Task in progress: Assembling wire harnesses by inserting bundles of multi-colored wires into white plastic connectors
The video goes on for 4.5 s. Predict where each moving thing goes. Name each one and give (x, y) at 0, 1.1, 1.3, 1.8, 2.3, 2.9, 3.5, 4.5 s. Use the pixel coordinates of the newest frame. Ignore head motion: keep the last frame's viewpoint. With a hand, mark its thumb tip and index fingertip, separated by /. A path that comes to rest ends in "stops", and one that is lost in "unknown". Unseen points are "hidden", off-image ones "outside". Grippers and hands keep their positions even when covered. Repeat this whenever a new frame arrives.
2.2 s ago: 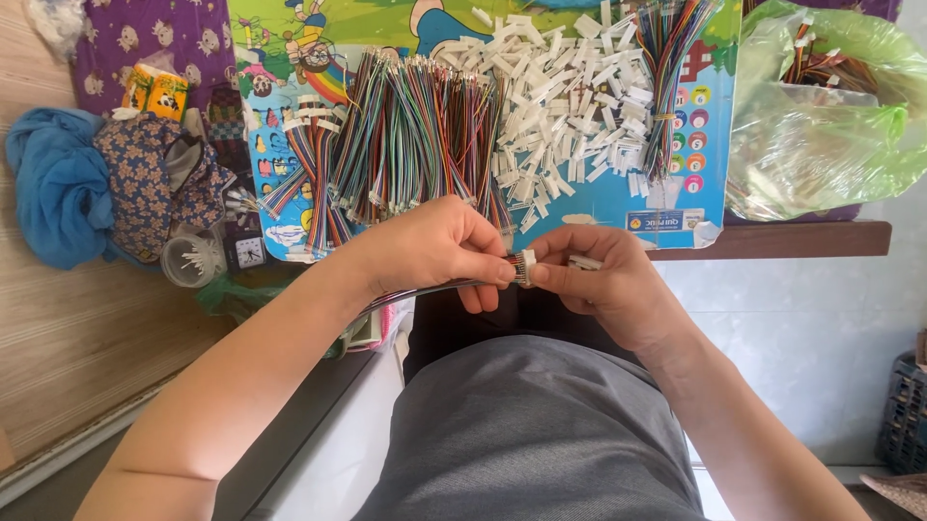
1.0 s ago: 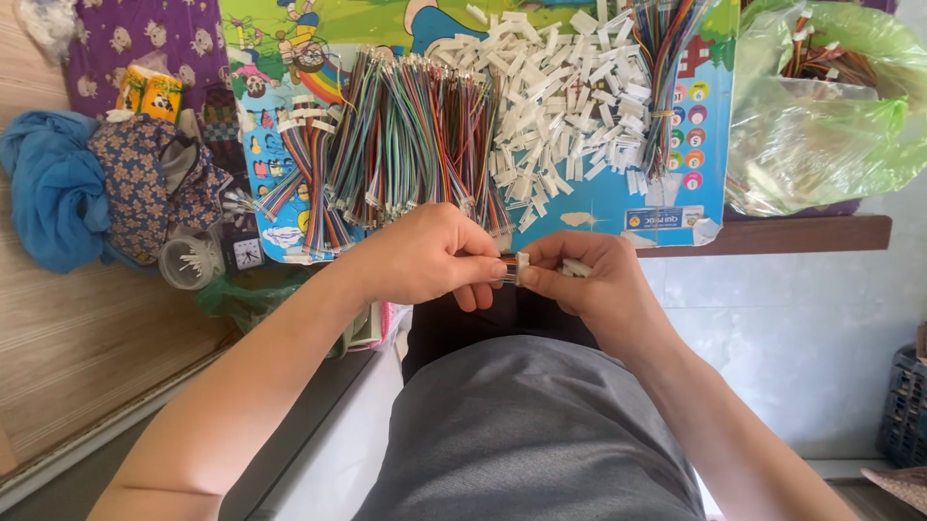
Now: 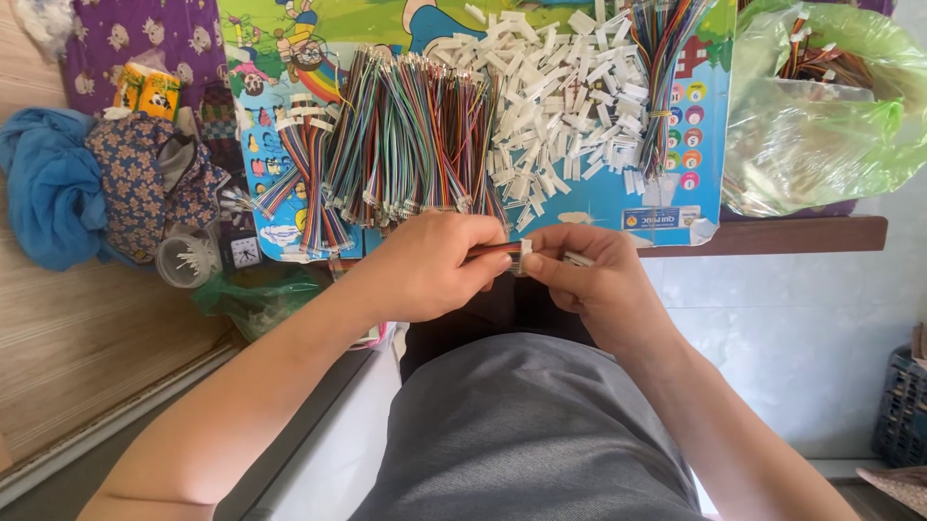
multi-colored wire bundle: (481, 253) (386, 221) (310, 180) stops
white plastic connector: (524, 256) (410, 177) (283, 102) hidden hidden hidden hidden hidden
multi-colored wire bundle: hidden hidden hidden hidden (437, 137) (513, 121) (508, 146) (513, 252)
handful of white connectors: (578, 259) (564, 256) (562, 255) (545, 250) (529, 273) (553, 277) hidden hidden
left hand: (508, 256)/(492, 276) (399, 196)/(405, 202) (294, 115)/(295, 116) (440, 206)/(441, 190) (427, 168)/(438, 156) (529, 223)/(527, 228) (529, 193)/(546, 191) (544, 192)/(553, 200)
right hand: (527, 264)/(528, 252) (507, 239)/(504, 233) (534, 209)/(524, 230) (518, 206)/(506, 225) (484, 231)/(495, 261) (515, 237)/(505, 251) (526, 249)/(523, 265) (577, 211)/(564, 269)

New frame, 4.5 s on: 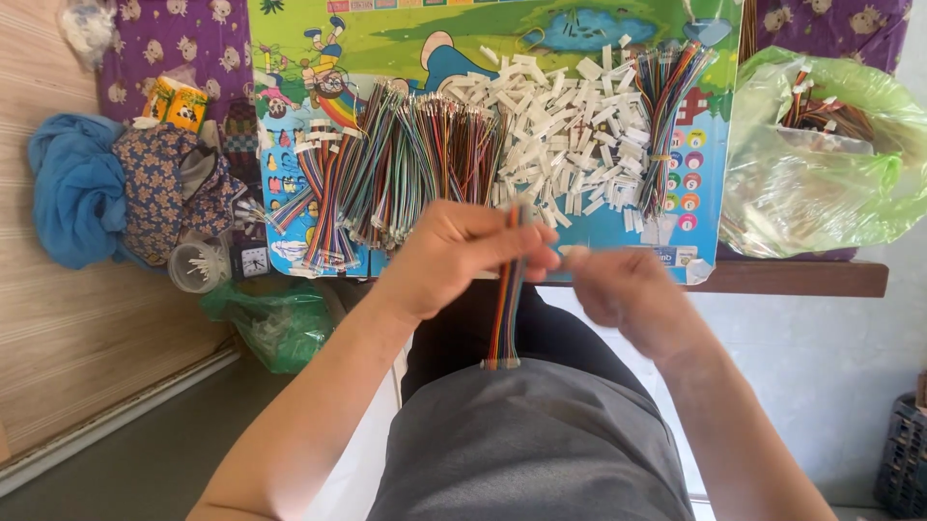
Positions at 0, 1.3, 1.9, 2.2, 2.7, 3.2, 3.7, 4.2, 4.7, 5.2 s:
multi-colored wire bundle: (508, 289) (513, 317) (496, 310) (524, 245) (523, 279) (471, 303) (516, 290) (443, 309) stops
white plastic connector: hidden hidden hidden hidden hidden (549, 238) (523, 276) (535, 289) (530, 292) (526, 293)
handful of white connectors: hidden hidden hidden (575, 284) (575, 278) (564, 280) (570, 311) (592, 317) stops
left hand: (540, 235)/(549, 242) (554, 288)/(560, 289) (551, 248)/(558, 262) (538, 250)/(542, 258) (533, 290)/(538, 296) (524, 281)/(531, 286) (521, 301)/(522, 305) (512, 309)/(513, 312) (507, 311)/(508, 314) (503, 311)/(504, 314)
right hand: (572, 252)/(558, 306) (554, 243)/(535, 247) (536, 205)/(531, 225) (560, 205)/(536, 240) (552, 250)/(533, 232) (525, 249)/(525, 233) (529, 290)/(518, 272) (546, 302)/(530, 279) stops

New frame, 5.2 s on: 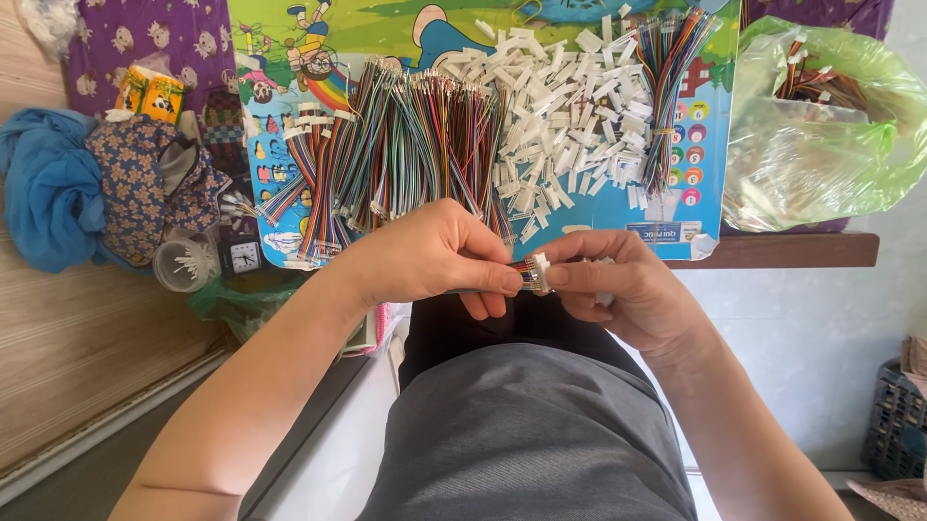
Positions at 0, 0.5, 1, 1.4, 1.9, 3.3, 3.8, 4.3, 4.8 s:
multi-colored wire bundle: (452, 291) (444, 294) (440, 292) (507, 270) (506, 272) (487, 261) (504, 260) (414, 251) (401, 274)
white plastic connector: (539, 272) (533, 279) (526, 279) (523, 270) (526, 270) (535, 264) (544, 261) (551, 242) (536, 247)
handful of white connectors: (603, 297) (591, 305) (586, 273) (579, 271) (580, 273) (586, 269) (590, 269) (587, 261) (585, 252)
left hand: (519, 290)/(519, 293) (515, 298)/(511, 298) (506, 291)/(509, 295) (506, 282)/(509, 287) (494, 276)/(501, 294) (510, 269)/(506, 287) (525, 265)/(505, 274) (534, 253)/(529, 253) (527, 248)/(511, 256)
right hand: (555, 282)/(538, 263) (548, 287)/(532, 267) (533, 290)/(524, 269) (527, 278)/(526, 261) (523, 279)/(526, 265) (535, 270)/(534, 258) (539, 267)/(537, 256) (556, 247)/(546, 243) (538, 254)/(529, 244)

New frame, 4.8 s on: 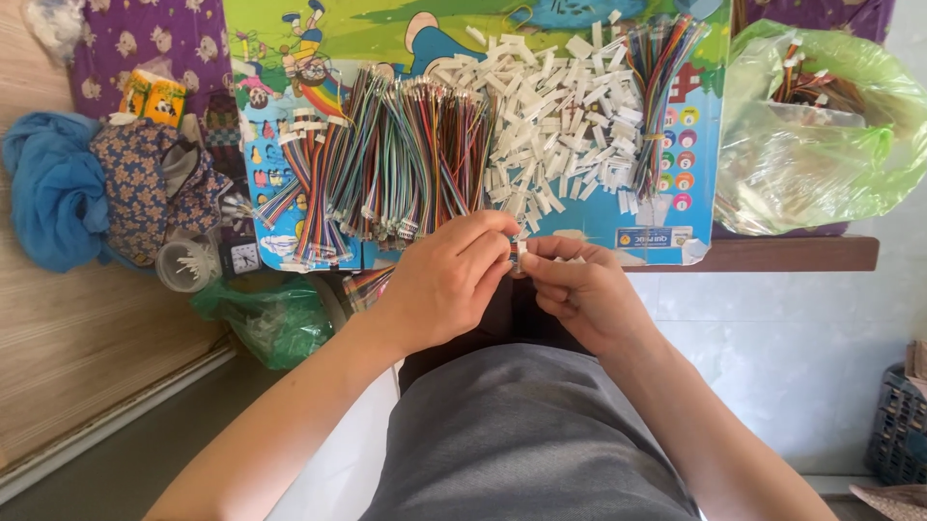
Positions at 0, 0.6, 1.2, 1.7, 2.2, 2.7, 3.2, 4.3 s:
multi-colored wire bundle: (388, 282) (410, 250) (307, 185) (294, 174) stops
white plastic connector: (521, 256) (520, 246) (295, 98) (307, 102) stops
multi-colored wire bundle: hidden hidden hidden hidden (446, 177) (463, 169) (474, 159) (476, 205)
handful of white connectors: (571, 260) (567, 256) (574, 251) (526, 264) (486, 260) (486, 263) (531, 278) hidden
left hand: (511, 257)/(495, 265) (508, 257)/(490, 265) (307, 127)/(298, 121) (437, 240)/(435, 224) (434, 232)/(428, 206) (439, 218)/(425, 229) (487, 213)/(478, 234) (466, 153)/(481, 158)
right hand: (524, 262)/(516, 252) (521, 255)/(514, 247) (569, 200)/(536, 219) (496, 224)/(483, 235) (459, 222)/(454, 226) (461, 221)/(452, 227) (501, 238)/(492, 267) (517, 291)/(519, 310)

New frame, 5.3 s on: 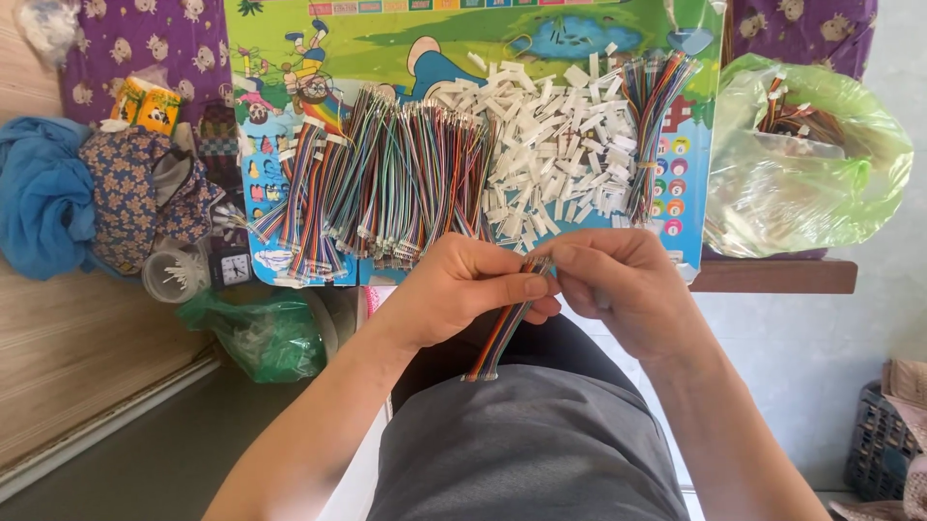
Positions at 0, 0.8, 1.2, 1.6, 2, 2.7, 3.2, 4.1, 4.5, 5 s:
multi-colored wire bundle: (505, 318) (491, 321) (523, 259) (519, 266) (489, 317) (529, 290) (455, 310) (454, 307) (447, 309) (442, 311)
white plastic connector: hidden hidden hidden hidden (544, 276) (541, 286) (547, 289) (538, 285) (535, 292) (529, 294)
left hand: (548, 286)/(549, 295) (535, 284)/(531, 298) (536, 266)/(541, 277) (524, 283)/(530, 288) (533, 298)/(539, 300) (532, 303)/(533, 308) (528, 307)/(527, 311) (518, 305)/(515, 313) (513, 308)/(510, 317) (508, 312)/(505, 320)
right hand: (552, 252)/(534, 262) (524, 257)/(516, 264) (534, 229)/(529, 241) (564, 262)/(550, 246) (544, 289)/(537, 272) (540, 302)/(532, 282) (557, 297)/(545, 277) (548, 296)/(539, 279) (543, 300)/(534, 283) (539, 300)/(529, 283)

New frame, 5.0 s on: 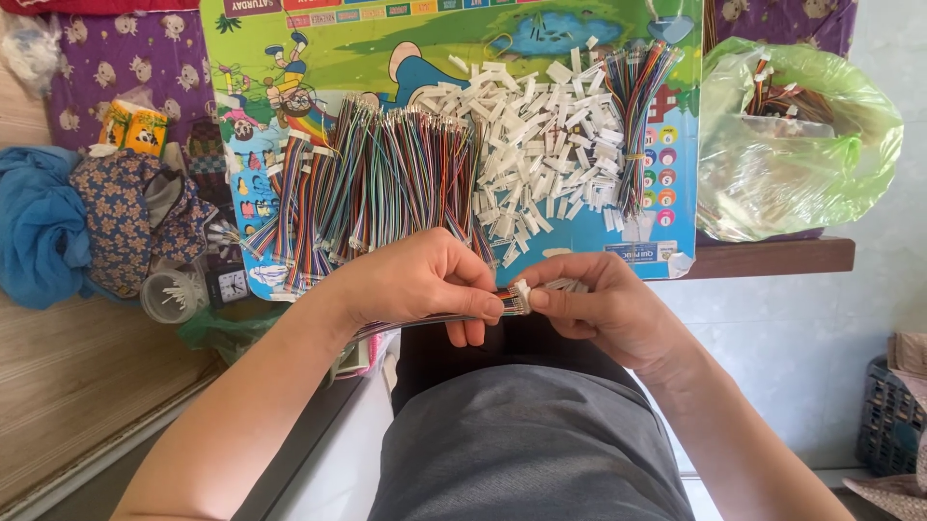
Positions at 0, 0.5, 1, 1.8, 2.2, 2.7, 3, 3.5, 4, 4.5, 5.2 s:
multi-colored wire bundle: (435, 318) (439, 318) (439, 319) (505, 293) (507, 292) (503, 287) (494, 295) (495, 292) (500, 289) (479, 284) (461, 309)
left hand: (500, 315)/(498, 324) (503, 310)/(503, 321) (507, 312)/(505, 324) (504, 305)/(502, 318) (504, 305)/(502, 314) (499, 298)/(502, 316) (489, 296)/(492, 317) (493, 293)/(493, 321) (502, 297)/(497, 330) (500, 289)/(485, 303) (505, 273)/(501, 293)
right hand: (531, 302)/(521, 285) (535, 299)/(521, 286) (536, 301)/(524, 288) (533, 298)/(521, 285) (522, 297)/(516, 287) (521, 295)/(516, 288) (510, 294)/(506, 284) (516, 297)/(512, 287) (519, 303)/(515, 295) (518, 290)/(518, 284) (528, 297)/(523, 291)

